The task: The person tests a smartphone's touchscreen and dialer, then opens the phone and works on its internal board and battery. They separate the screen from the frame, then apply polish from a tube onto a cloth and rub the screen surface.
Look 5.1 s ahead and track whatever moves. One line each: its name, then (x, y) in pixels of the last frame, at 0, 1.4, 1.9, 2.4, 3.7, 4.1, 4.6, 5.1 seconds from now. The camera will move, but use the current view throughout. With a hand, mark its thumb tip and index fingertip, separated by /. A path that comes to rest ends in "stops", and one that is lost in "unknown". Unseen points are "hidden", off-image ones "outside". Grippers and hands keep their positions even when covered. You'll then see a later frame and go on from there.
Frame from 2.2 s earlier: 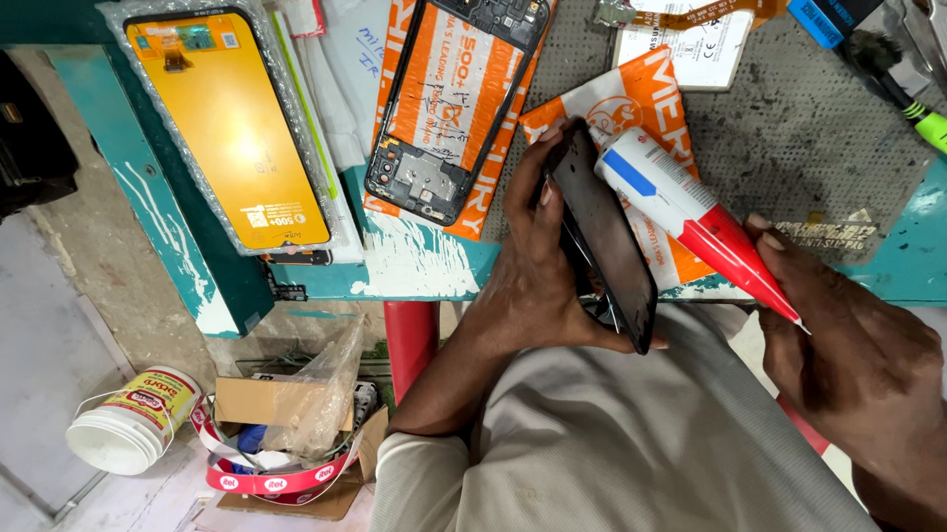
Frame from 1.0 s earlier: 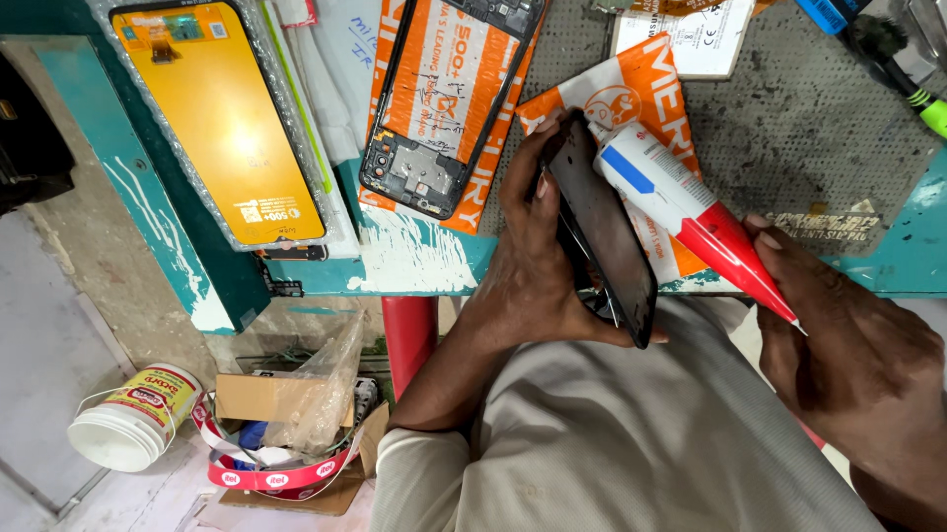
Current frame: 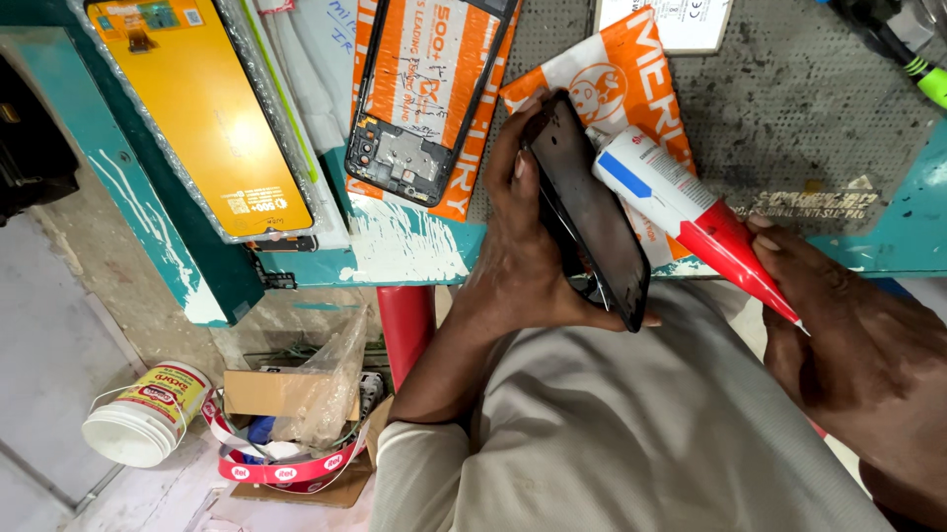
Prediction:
black smartphone: (587, 211) (558, 189) (568, 174) (575, 173) (569, 175) (566, 176) (566, 200) (623, 174)
red and white tube: (690, 216) (677, 243) (683, 229) (695, 228) (716, 285) (719, 298) (901, 154) outside
left hand: (660, 321)/(519, 162) (619, 294)/(469, 119) (626, 268)/(484, 111) (639, 264)/(496, 107) (633, 266)/(490, 113) (631, 271)/(486, 121) (644, 300)/(504, 142) (709, 253)/(562, 187)
right hand: (779, 292)/(777, 235) (764, 326)/(754, 268) (745, 309)/(760, 252) (768, 313)/(770, 251) (807, 366)/(793, 307) (813, 379)/(800, 327) (925, 253)/(909, 209) (849, 109)/(815, 27)

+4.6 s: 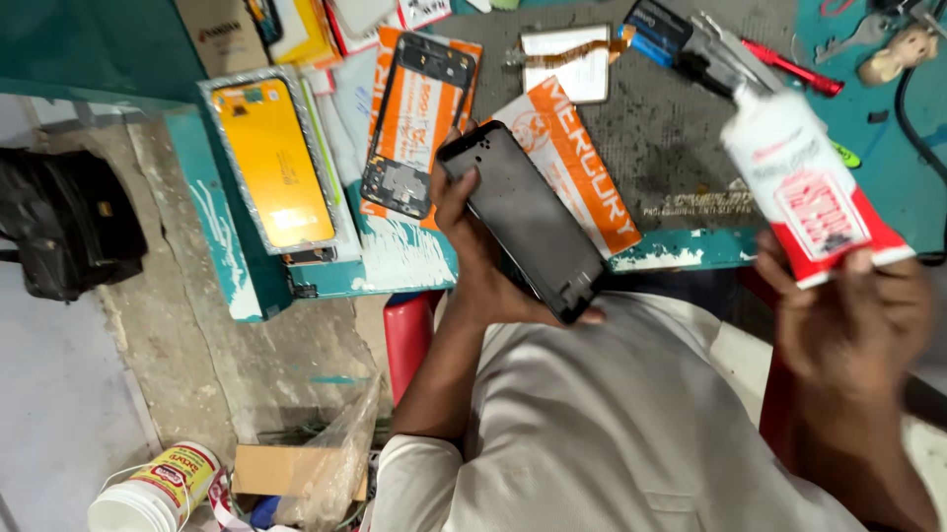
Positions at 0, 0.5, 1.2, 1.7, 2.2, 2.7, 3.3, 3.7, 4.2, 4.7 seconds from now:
black smartphone: (524, 220) (566, 199) (570, 202) (471, 262) (476, 280) (480, 282) (485, 280) (492, 280) (495, 280) (504, 280)
red and white tube: (803, 185) (690, 44) (672, 37) (701, 128) (604, 233) (602, 237) (603, 235) (607, 232) (609, 234) (611, 245)
left hand: (605, 310)/(469, 173) (646, 258)/(510, 198) (563, 280)/(550, 116) (534, 319)/(419, 227) (533, 326)/(432, 251) (540, 323)/(424, 264) (547, 321)/(425, 287) (554, 324)/(426, 290) (557, 322)/(435, 291) (565, 323)/(448, 290)
right hand: (846, 261)/(826, 228) (722, 140)/(690, 92) (707, 125)/(679, 90) (762, 184)/(742, 152) (663, 271)/(670, 239) (658, 272)/(665, 242) (662, 271)/(669, 239) (664, 270)/(674, 240) (667, 272)/(675, 241) (685, 294)/(674, 247)

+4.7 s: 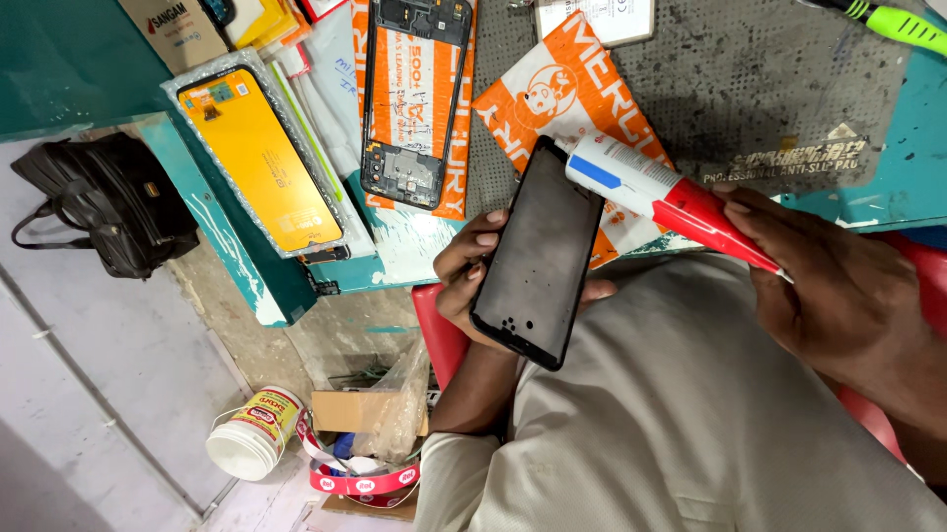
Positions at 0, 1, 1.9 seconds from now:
red and white tube: (666, 199) (699, 230) (715, 246)
left hand: (611, 292)/(476, 274) (616, 288)/(491, 283) (618, 291)/(495, 287)
right hand: (758, 253)/(748, 202) (798, 288)/(783, 230) (816, 299)/(797, 244)

